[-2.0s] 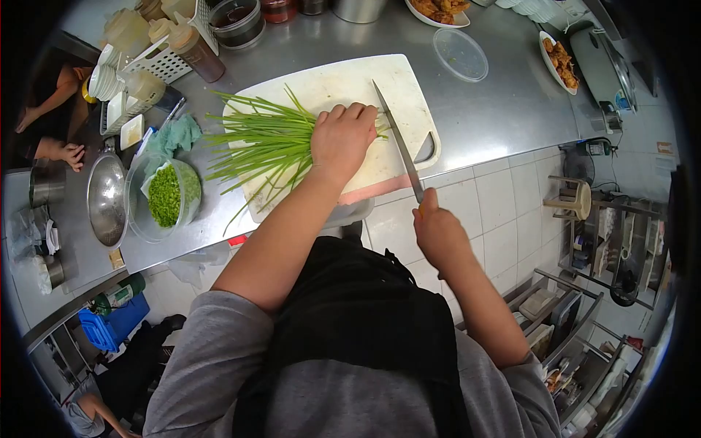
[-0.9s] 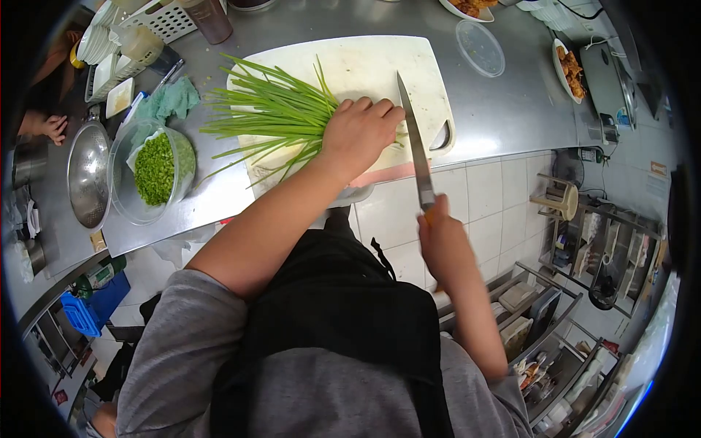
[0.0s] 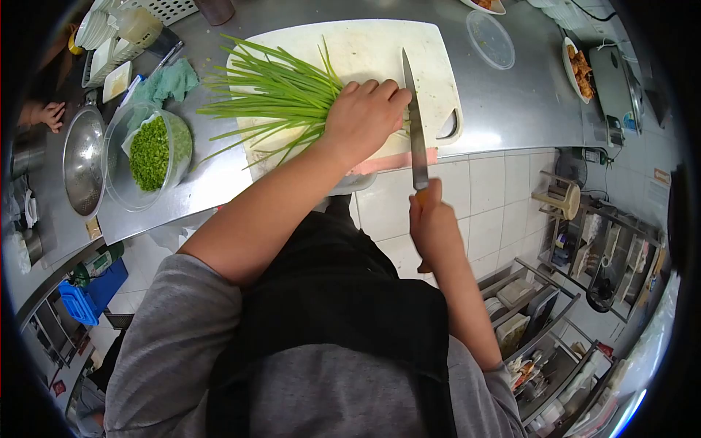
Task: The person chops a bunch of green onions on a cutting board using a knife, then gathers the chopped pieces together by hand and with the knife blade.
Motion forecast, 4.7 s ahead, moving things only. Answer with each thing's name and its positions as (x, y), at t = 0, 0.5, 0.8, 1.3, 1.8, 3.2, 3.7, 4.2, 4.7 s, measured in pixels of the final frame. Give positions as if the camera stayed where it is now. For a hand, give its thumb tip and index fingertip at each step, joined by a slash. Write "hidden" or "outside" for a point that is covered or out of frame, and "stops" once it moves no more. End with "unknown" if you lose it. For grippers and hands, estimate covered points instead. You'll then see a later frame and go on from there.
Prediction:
knife with orange handle: (418, 153) (424, 165) (422, 159) (434, 169) (423, 148) (416, 147) (403, 148) (406, 147) (403, 142)
left hand: (397, 109)/(396, 102) (396, 104)/(395, 101) (395, 111)/(396, 99) (394, 105)/(395, 98) (389, 111)/(393, 100) (388, 107)/(391, 99) (391, 105)/(392, 97) (381, 123)/(393, 89) (386, 110)/(387, 81)
right hand: (416, 200)/(430, 193) (422, 211)/(438, 203) (418, 205)/(433, 196) (429, 208)/(446, 200) (419, 192)/(435, 185) (413, 185)/(429, 181) (398, 188)/(413, 184) (400, 186)/(416, 180) (400, 186)/(413, 175)

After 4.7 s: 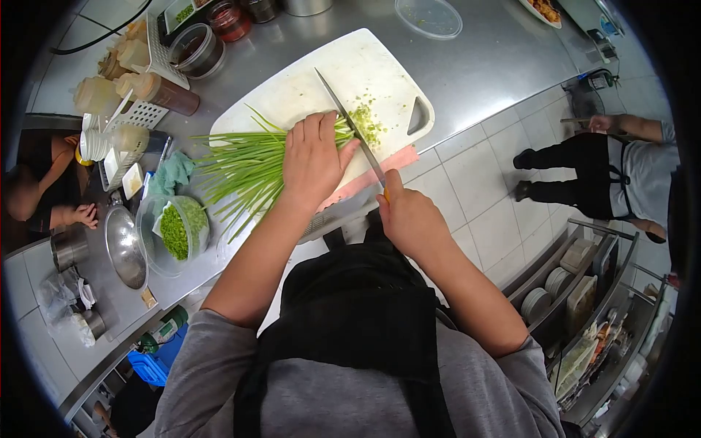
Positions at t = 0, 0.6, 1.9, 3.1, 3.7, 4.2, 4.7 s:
knife with orange handle: (369, 155) (373, 165) (377, 160) (373, 168) (367, 167) (358, 151) (351, 154)
left hand: (343, 134)/(333, 108) (330, 127)/(325, 127) (329, 130)/(325, 127) (329, 129)/(325, 125) (327, 128)/(322, 124) stops
right hand: (381, 197)/(392, 182) (383, 206)/(398, 196) (394, 195)/(406, 179) (378, 207)/(392, 192) (372, 202)/(384, 189) (369, 186)/(383, 172) (361, 191)/(376, 184)

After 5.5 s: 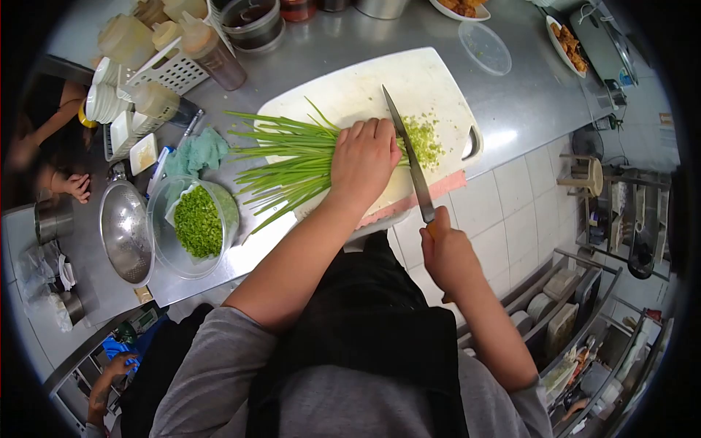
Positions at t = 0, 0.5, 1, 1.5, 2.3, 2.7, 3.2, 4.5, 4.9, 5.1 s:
knife with orange handle: (419, 184) (432, 180) (418, 186) (423, 178) (407, 181) (407, 177) (413, 187) (420, 168) (437, 161) (444, 173)
left hand: (389, 138)/(386, 134) (392, 140)/(389, 136) (389, 140)/(386, 136) (389, 138)/(387, 134) (389, 140)/(385, 133) (387, 141)/(383, 132) (394, 137)/(383, 118) (381, 132)/(375, 113) (376, 134)/(372, 130) (376, 136)/(373, 132)
right hand: (423, 230)/(436, 222) (440, 221)/(454, 207) (421, 229)/(435, 215) (430, 216)/(441, 207) (413, 222)/(424, 214) (406, 218)/(419, 210) (415, 228)/(427, 218) (430, 202)/(438, 189) (452, 191)/(458, 178) (461, 203)/(467, 185)

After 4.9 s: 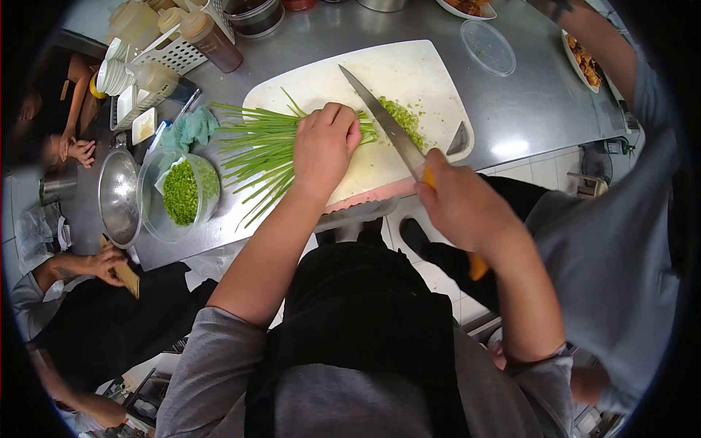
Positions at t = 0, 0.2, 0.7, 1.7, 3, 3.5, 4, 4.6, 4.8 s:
knife with orange handle: (409, 150) (412, 162) (394, 172) (384, 162) (384, 158) (376, 167) (373, 161) (382, 171) (384, 175)
left hand: (354, 121)/(350, 117) (355, 123)/(351, 119) (353, 124)/(349, 119) (349, 125)/(345, 121) (347, 127)/(341, 122) (345, 127)/(341, 121) (344, 125)/(342, 117) (356, 150)/(339, 104) (342, 145)/(337, 111)
right hand: (422, 182)/(431, 170) (426, 194)/(437, 177) (401, 217)/(417, 196) (393, 209)/(408, 190) (391, 195)/(406, 180) (383, 212)/(397, 201) (378, 201)/(394, 193) (391, 210)/(405, 195) (390, 214)/(404, 203)

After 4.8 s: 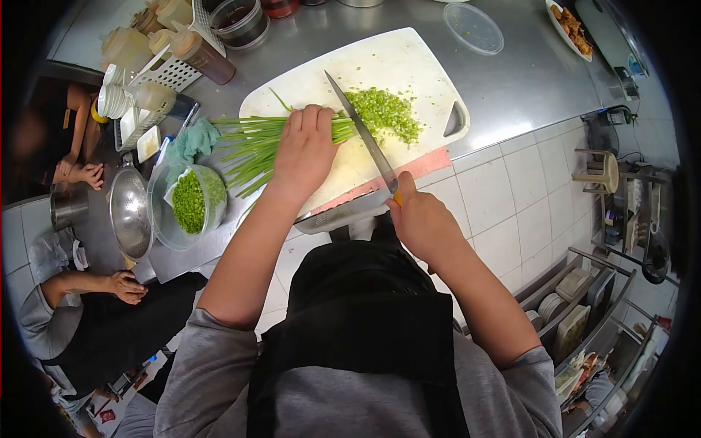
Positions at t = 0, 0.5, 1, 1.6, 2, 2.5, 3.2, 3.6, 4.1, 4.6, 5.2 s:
knife with orange handle: (382, 163) (389, 160) (386, 159) (387, 159) (386, 160) (394, 154) (384, 155) (386, 173) (377, 155) (369, 160) (367, 162)
left hand: (339, 139)/(329, 107) (345, 140)/(333, 101) (351, 137)/(339, 103) (350, 140)/(341, 110) (356, 135)/(342, 102) (339, 122)/(335, 117) (338, 124)/(332, 120) stops
right hand: (392, 201)/(405, 189) (401, 197)/(413, 180) (398, 200)/(411, 188) (400, 200)/(413, 189) (401, 202)/(413, 189) (416, 191)/(432, 179) (399, 192)/(414, 175) (400, 215)/(415, 195) (388, 190)/(400, 172) (378, 202)/(394, 190) (380, 201)/(395, 190)

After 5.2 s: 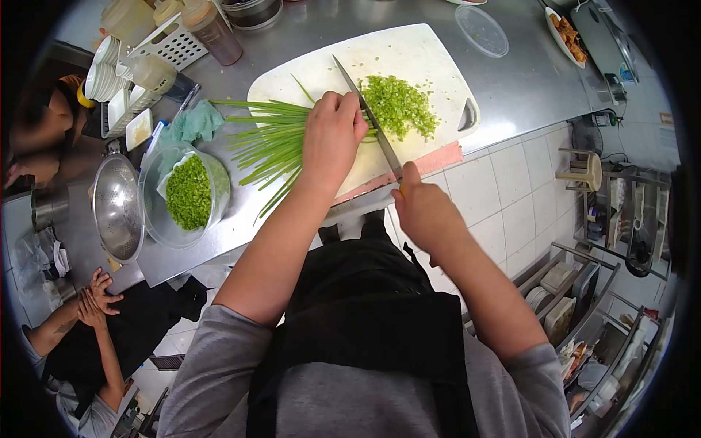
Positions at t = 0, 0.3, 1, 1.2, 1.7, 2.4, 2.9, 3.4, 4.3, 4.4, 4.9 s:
knife with orange handle: (389, 153) (389, 146) (384, 150) (389, 157) (403, 158) (415, 151) (414, 152) (414, 152) (409, 152) (404, 153) (420, 158)
bunch of green onions: (291, 134) (291, 135) (290, 135) (293, 134) (295, 127) (296, 119) (293, 123) (298, 124) (298, 129) (297, 129) (292, 134)
left hand: (356, 112)/(353, 107) (355, 112)/(353, 107) (355, 114)/(352, 110) (355, 112)/(353, 107) (367, 119)/(350, 89) (356, 121)/(346, 77) (349, 120)/(344, 87) (364, 117)/(351, 84) (361, 115)/(355, 88) (356, 113)/(353, 90) (351, 111)/(346, 107)
right hand: (403, 193)/(416, 183) (403, 187)/(415, 174) (393, 189)/(406, 180) (399, 194)/(411, 184) (412, 197)/(426, 183) (427, 190)/(438, 175) (426, 191)/(437, 177) (425, 191)/(437, 180) (418, 192)/(430, 182) (412, 193)/(424, 184) (436, 196)/(450, 182)

